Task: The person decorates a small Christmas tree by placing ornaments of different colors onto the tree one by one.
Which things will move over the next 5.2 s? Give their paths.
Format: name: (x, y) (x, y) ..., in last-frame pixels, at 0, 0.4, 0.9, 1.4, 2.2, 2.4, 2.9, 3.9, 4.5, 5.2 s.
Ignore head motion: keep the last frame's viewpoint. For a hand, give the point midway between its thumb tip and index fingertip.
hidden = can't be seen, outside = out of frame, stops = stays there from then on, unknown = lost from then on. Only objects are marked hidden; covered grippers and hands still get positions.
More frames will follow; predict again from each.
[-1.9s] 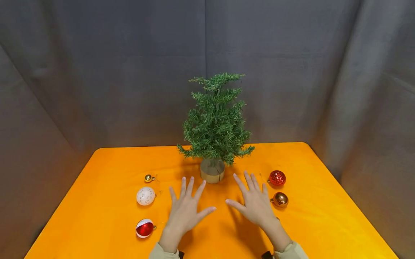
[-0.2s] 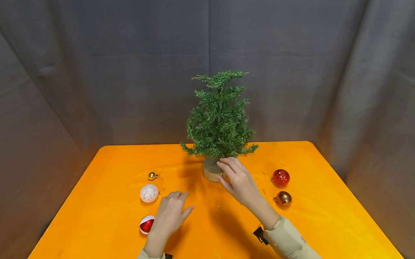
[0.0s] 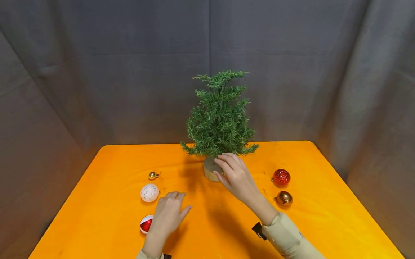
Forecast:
left hand: (191, 197) (185, 198) (177, 200) (171, 203) (157, 210) (154, 212) (151, 216) (152, 218) (152, 219) (153, 212)
right hand: (214, 164) (206, 157) (199, 151) stops

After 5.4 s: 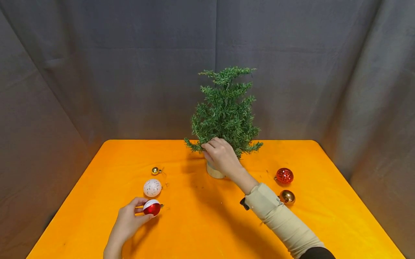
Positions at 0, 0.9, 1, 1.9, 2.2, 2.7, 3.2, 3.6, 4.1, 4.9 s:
red and white ball ornament: (152, 208) (162, 189) (163, 187) (173, 174) (175, 169) (179, 164) (182, 160) stops
left hand: (156, 204) (164, 186) (166, 184) (174, 173) (177, 168) (180, 163) (182, 160) stops

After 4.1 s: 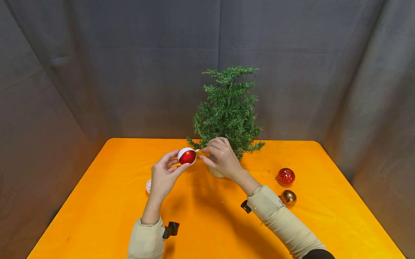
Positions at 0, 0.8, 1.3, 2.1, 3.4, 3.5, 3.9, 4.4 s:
red and white ball ornament: (187, 156) (187, 157) (185, 158) (199, 166) (201, 169) (203, 168) (203, 170) (199, 170)
left hand: (187, 156) (187, 156) (187, 157) (187, 157) (202, 153) stops

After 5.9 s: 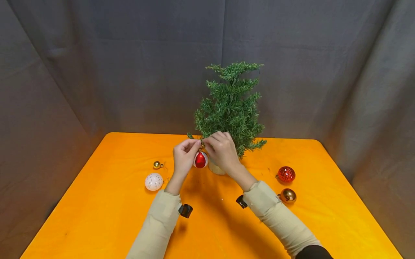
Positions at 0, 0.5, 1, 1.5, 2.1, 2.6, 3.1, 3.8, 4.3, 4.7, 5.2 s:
left hand: (202, 141) (203, 139) (202, 137) (203, 138) (202, 143) (202, 144) (199, 143) (193, 147) (186, 148) (178, 150) (167, 150)
right hand: (205, 141) (206, 140) (205, 139) (206, 139) (206, 142) (204, 143) (204, 141) (208, 127) (210, 122) stops

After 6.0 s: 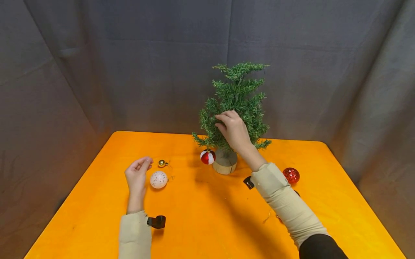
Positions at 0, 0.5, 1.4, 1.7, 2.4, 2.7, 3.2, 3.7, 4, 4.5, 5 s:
white speckled ball ornament: (159, 180) (159, 180) (159, 180) (158, 180) (158, 178) (159, 178) (160, 170) (163, 162) (166, 157) (169, 152) (176, 145)
left hand: (155, 155) (154, 165) (159, 172) (160, 174) (159, 173) (160, 172) (161, 166) (163, 159) (164, 156) (167, 150) (174, 145)

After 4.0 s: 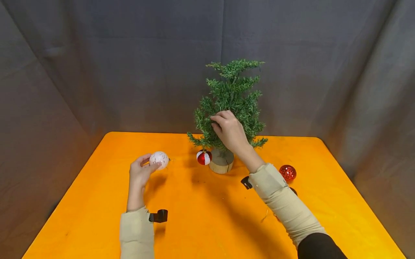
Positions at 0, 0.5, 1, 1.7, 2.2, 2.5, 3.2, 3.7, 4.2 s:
white speckled ball ornament: (160, 160) (162, 155) (169, 148) (173, 138) (176, 133) (178, 129) (184, 123) (186, 124) (186, 129)
left hand: (159, 157) (162, 151) (168, 145) (172, 137) (175, 133) (177, 129) (182, 123) (183, 124) (183, 128)

